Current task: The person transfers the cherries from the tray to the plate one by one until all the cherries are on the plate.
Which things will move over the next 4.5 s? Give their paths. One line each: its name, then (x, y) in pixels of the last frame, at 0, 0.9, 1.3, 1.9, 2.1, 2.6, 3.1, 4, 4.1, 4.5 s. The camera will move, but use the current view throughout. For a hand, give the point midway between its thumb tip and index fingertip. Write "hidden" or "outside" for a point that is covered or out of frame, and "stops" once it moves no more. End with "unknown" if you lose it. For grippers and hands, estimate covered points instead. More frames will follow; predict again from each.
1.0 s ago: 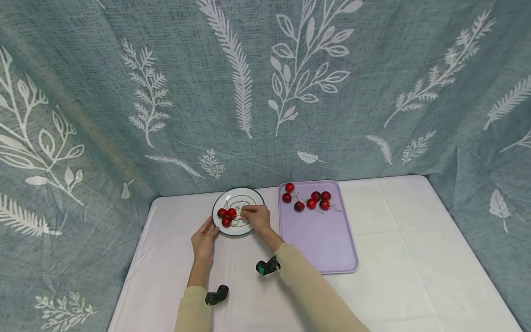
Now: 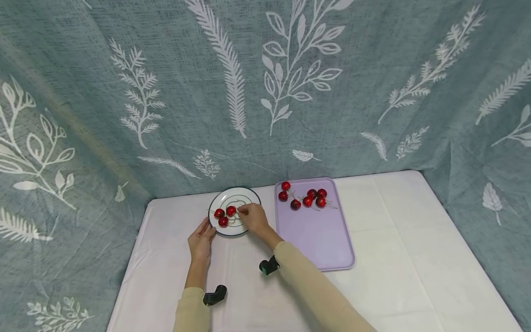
right hand: (229, 211) (243, 215) (266, 212) (298, 209) (306, 207) (318, 205) stops

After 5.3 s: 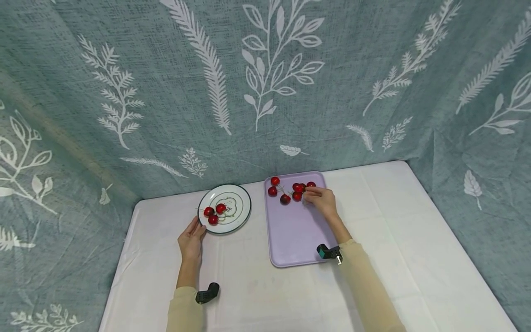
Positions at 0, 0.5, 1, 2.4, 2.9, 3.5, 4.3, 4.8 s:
red cherry: (297, 187) (286, 189) (271, 192) (242, 206) (235, 206) (231, 208) stops
right hand: (293, 192) (281, 193) (268, 196) (239, 211) (231, 211) (226, 212) (224, 215) (222, 217)

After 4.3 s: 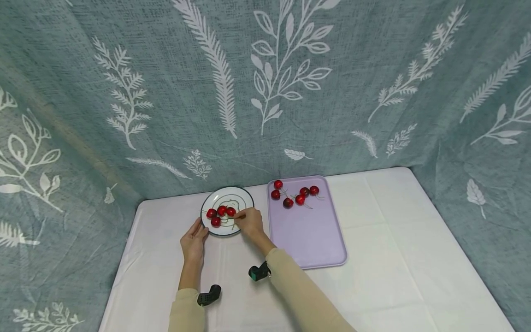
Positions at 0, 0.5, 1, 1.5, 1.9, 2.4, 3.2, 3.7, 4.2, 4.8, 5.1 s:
right hand: (227, 217) (225, 219) (234, 215) (253, 204) (266, 199) (285, 196) (295, 204) stops

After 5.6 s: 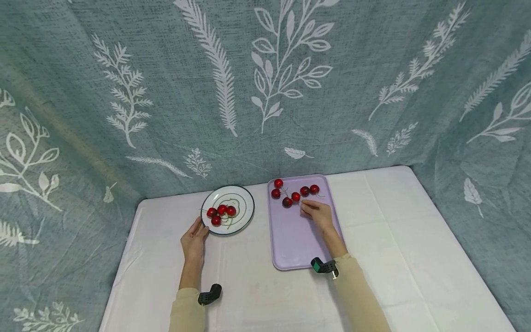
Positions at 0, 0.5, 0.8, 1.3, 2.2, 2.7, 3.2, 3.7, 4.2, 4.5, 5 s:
red cherry: (295, 196) (293, 192) (284, 192) (276, 193) (261, 195) (254, 194) (246, 201) (238, 206) (239, 210) stops
right hand: (291, 202) (288, 199) (280, 198) (272, 200) (258, 200) (252, 199) (244, 205) (235, 211) (229, 216) (225, 219) (224, 220)

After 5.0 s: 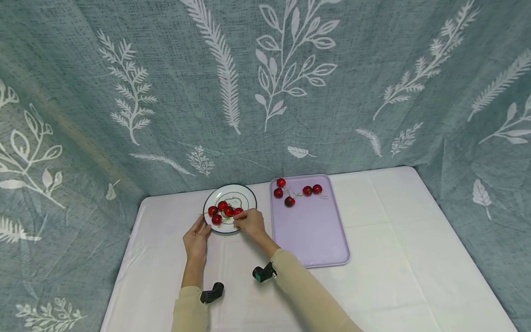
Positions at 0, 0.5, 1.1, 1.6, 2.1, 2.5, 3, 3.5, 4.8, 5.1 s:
dark red cherry: (317, 189) (317, 189) (317, 189) (317, 189) (317, 189) (317, 189) (317, 189) (317, 195) (308, 190) (296, 190)
right hand: (226, 218) (227, 218) (246, 203) (272, 196) (300, 193) (309, 192) (310, 193) (314, 193) (306, 192) (294, 193)

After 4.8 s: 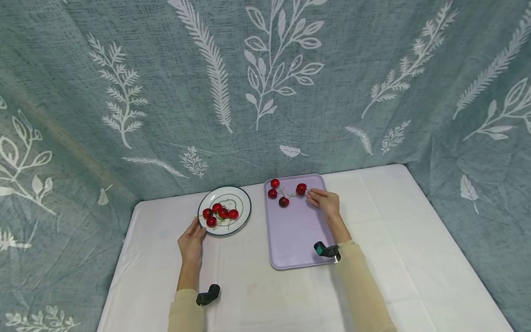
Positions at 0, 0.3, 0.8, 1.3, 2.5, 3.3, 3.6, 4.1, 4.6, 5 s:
dark red cherry: (302, 188) (290, 188) (279, 191) (265, 195) (239, 207) (229, 214) stops
right hand: (299, 191) (288, 191) (278, 193) (266, 195) (238, 208) (228, 213) (227, 214) (227, 212) (228, 211) (242, 195)

